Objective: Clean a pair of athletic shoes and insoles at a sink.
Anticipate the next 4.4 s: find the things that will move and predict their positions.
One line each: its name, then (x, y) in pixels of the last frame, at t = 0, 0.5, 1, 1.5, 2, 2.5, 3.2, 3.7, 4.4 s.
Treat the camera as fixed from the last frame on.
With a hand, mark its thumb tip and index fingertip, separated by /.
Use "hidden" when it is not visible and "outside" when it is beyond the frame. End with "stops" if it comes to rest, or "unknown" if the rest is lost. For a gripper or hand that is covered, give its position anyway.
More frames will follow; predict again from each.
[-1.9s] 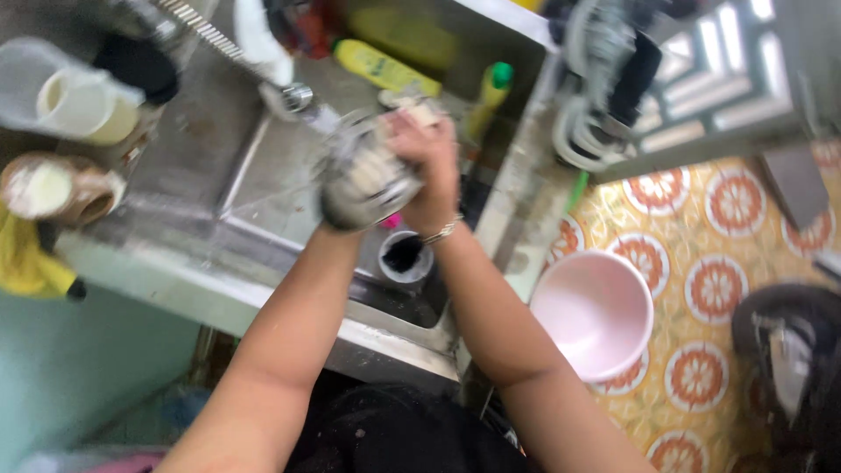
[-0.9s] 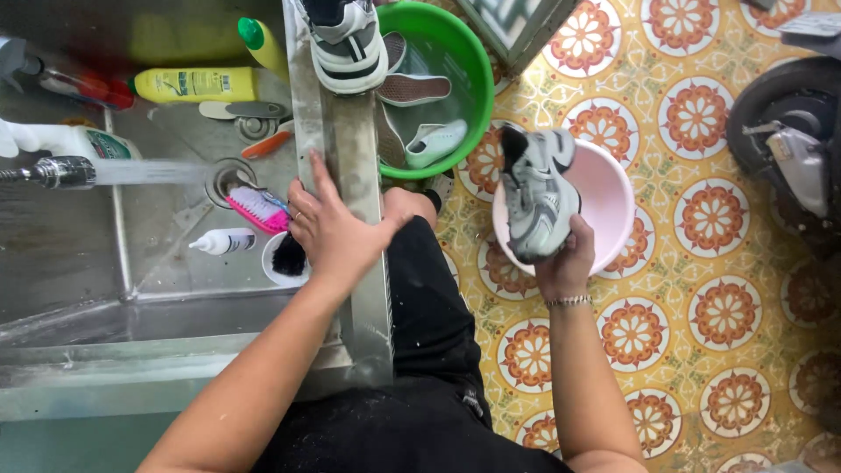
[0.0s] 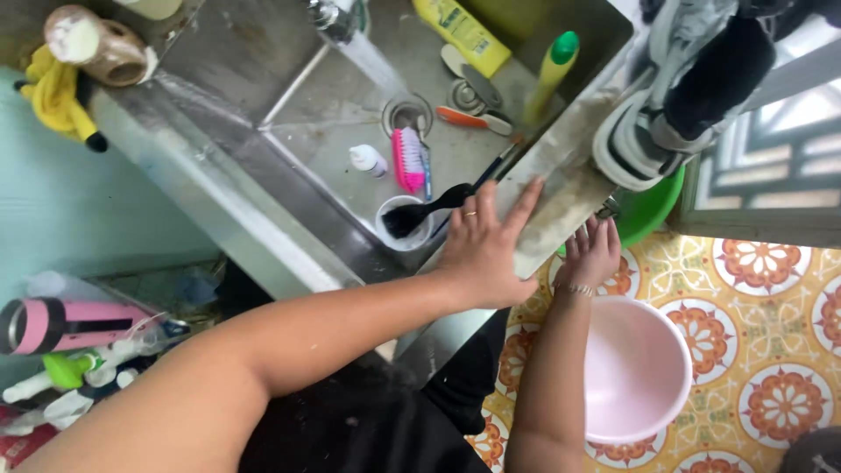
black long-handled brush: (424, 210) (424, 210) (332, 108) (336, 118) (318, 123) (298, 128) stops
off-white shoelaces: hidden hidden (380, 206) (404, 210) (422, 213) (403, 199) (401, 187) (383, 174) (382, 173)
pale blue-grey shoelaces: hidden hidden hidden hidden hidden (413, 180) (402, 141) (404, 137) (392, 141)
left hand: (527, 280)/(533, 173) (464, 170)/(449, 133) (367, 91)/(362, 91) (353, 140)/(343, 127) (369, 132)/(343, 92) (396, 214)/(418, 174) (406, 158)/(413, 154) (388, 137)/(404, 146) (382, 197)/(408, 153)
right hand: (606, 225)/(608, 215) (600, 373)/(611, 370) (405, 214)/(405, 201) (427, 223)/(431, 220) (429, 212)/(444, 204) (398, 198)/(407, 189) (338, 230)/(350, 180) (388, 200)/(401, 180) (396, 166)/(411, 172)

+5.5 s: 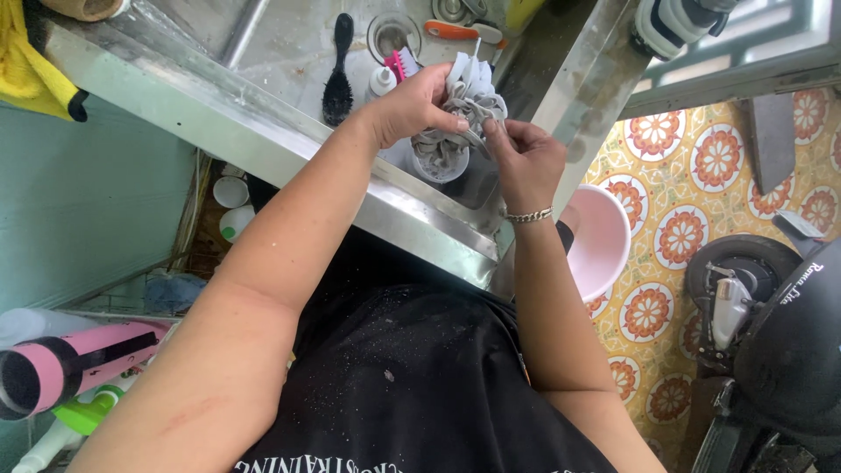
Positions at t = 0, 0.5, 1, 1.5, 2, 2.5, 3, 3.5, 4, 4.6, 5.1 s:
off-white shoelaces: (470, 116) (552, 137) (656, 124) (540, 130) (504, 110) (532, 102) (583, 82) (609, 80) (555, 131) (521, 140) (525, 144)
pale blue-grey shoelaces: (470, 79) (471, 102) (461, 130) (451, 159) stops
left hand: (465, 129)/(484, 87) (461, 140)/(474, 99) (445, 142)/(453, 131) (443, 128)/(463, 88) (512, 115)/(538, 67) (483, 153)/(471, 133) (467, 134)/(462, 137) (478, 145)/(484, 142) (523, 152)/(523, 117) (472, 142)/(463, 139) (442, 68)/(441, 75)
right hand: (490, 124)/(494, 128) (676, 124)/(652, 115) (832, 89)/(797, 100) (570, 114)/(574, 113) (486, 136)/(508, 109) (571, 81)/(571, 75) (681, 46)/(675, 45) (695, 40)/(691, 39) (646, 77)/(624, 83) (595, 92)/(588, 100) (537, 127)/(543, 129)

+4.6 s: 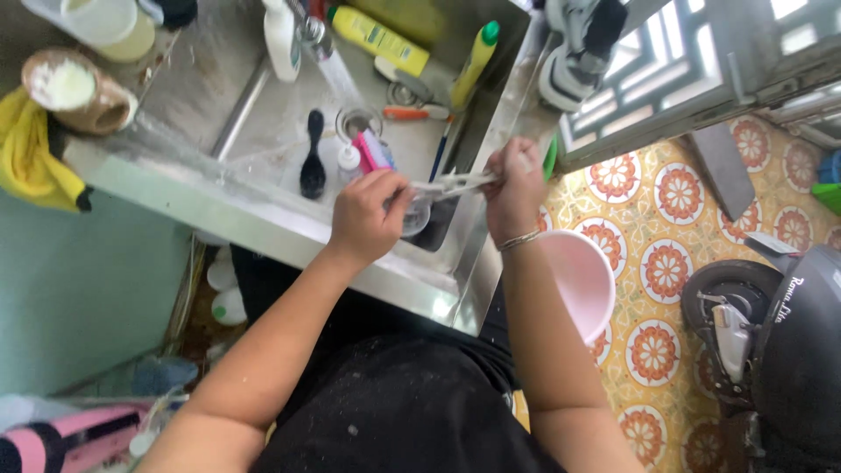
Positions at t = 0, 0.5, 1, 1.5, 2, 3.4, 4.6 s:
white sneaker with black stripes: (582, 55) (582, 55) (582, 55) (544, 71) (374, 93) (348, 100) (348, 100)
off-white shoelaces: (457, 184) (469, 188) (487, 192) (494, 194) (480, 193) (495, 164) (508, 140)
left hand: (412, 191)/(404, 189) (376, 135)/(378, 140) (554, 110)/(583, 47) (538, 127)/(548, 73) (386, 134)/(379, 102) (439, 192)/(443, 193) (169, 91)/(199, 94)
right hand: (514, 139)/(511, 146) (475, 173)/(482, 174) (473, 176)/(477, 183) (478, 179)/(485, 184) (469, 179)/(477, 186) (572, 126)/(559, 122) (639, 98)/(618, 101)

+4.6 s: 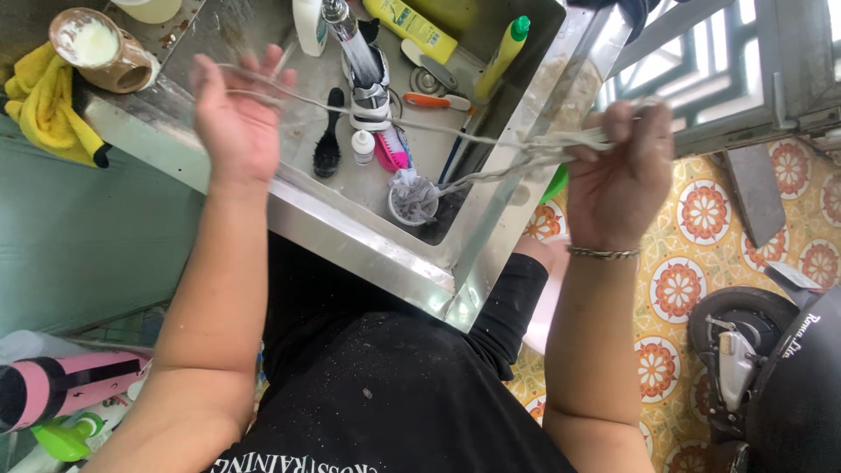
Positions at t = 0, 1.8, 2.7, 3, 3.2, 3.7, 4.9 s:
off-white shoelaces: (526, 142) (507, 179) (545, 121) (466, 119) (441, 104) (551, 103) hidden
left hand: (197, 57)/(225, 62) outside (418, 98)/(424, 112) (467, 99)/(468, 101) (396, 50)/(402, 49) (419, 145)/(465, 149) (435, 132)/(484, 136)
right hand: (667, 113)/(645, 114) (563, 155)/(554, 161) (700, 99)/(711, 76) (420, 201)/(449, 163) (478, 160)/(476, 143) (702, 53)/(592, 52) (440, 151)/(457, 100)

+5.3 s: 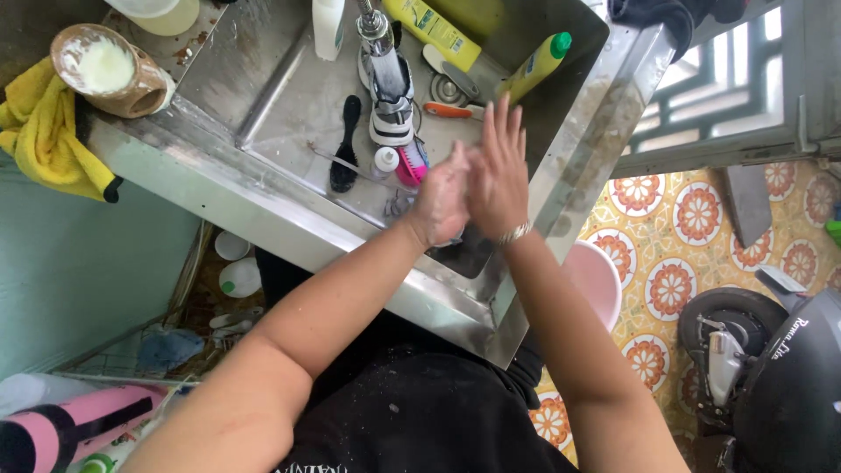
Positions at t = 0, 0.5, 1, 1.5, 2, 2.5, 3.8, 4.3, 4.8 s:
off-white shoelaces: hidden (449, 208) hidden hidden hidden hidden (377, 82) (402, 73) (444, 57)
left hand: (455, 141)/(498, 139) (439, 121)/(496, 111) (471, 139)/(504, 130) (450, 131)/(483, 126) (427, 100)/(452, 117) (379, 44)/(387, 37) (353, 66)/(374, 59) (381, 42)/(390, 84) (420, 40)/outside
right hand: (468, 159)/(485, 109) (452, 175)/(456, 128) (448, 145)/(448, 92) (447, 127)/(456, 75) (453, 96)/(491, 44) (458, 76)/(464, 57) (443, 89)/(450, 78) (446, 85)/(453, 74) (479, 73)/(477, 57)

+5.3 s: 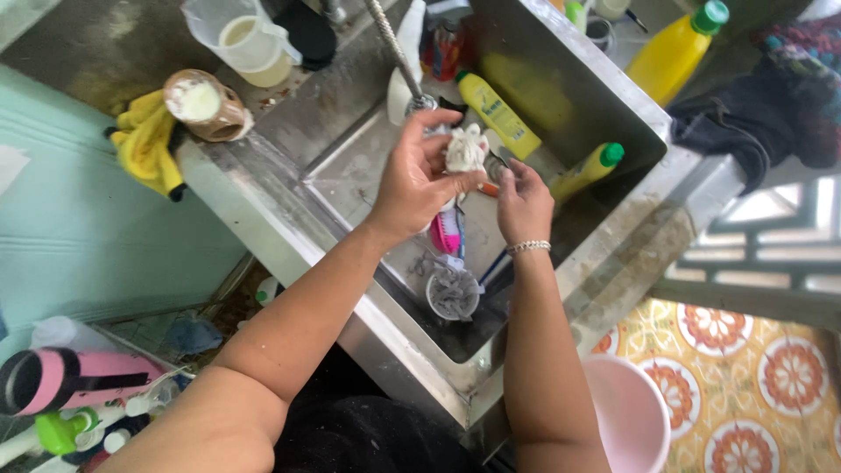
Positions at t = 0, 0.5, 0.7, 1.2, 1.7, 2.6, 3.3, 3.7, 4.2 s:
white sneaker with black stripes: (450, 167) (450, 167) (450, 167) (450, 167) (450, 167) (457, 186) (449, 180) (458, 195) (450, 166)
off-white shoelaces: (465, 148) (236, 12) (243, 26) (258, 61) stops
flexible chrome faucet sprayer: (422, 106) (422, 106) (422, 106) (466, 129) (473, 148) (445, 136) stops
left hand: (480, 177)/(460, 118) (242, 24)/outside (279, 12)/(275, 18) (459, 117)/(450, 110) (468, 131)/(468, 120) (454, 126)/(452, 115) (425, 148)/(424, 129) (462, 170)/(474, 179) (463, 167)/(440, 132)
right hand: (507, 171)/(514, 162) (494, 174)/(504, 167) (484, 171)/(495, 164) (486, 160)/(466, 151) (510, 155)/(487, 152) (449, 206)/(467, 181) (460, 191)/(473, 196) (467, 212)/(477, 211) (479, 209)/(518, 197)

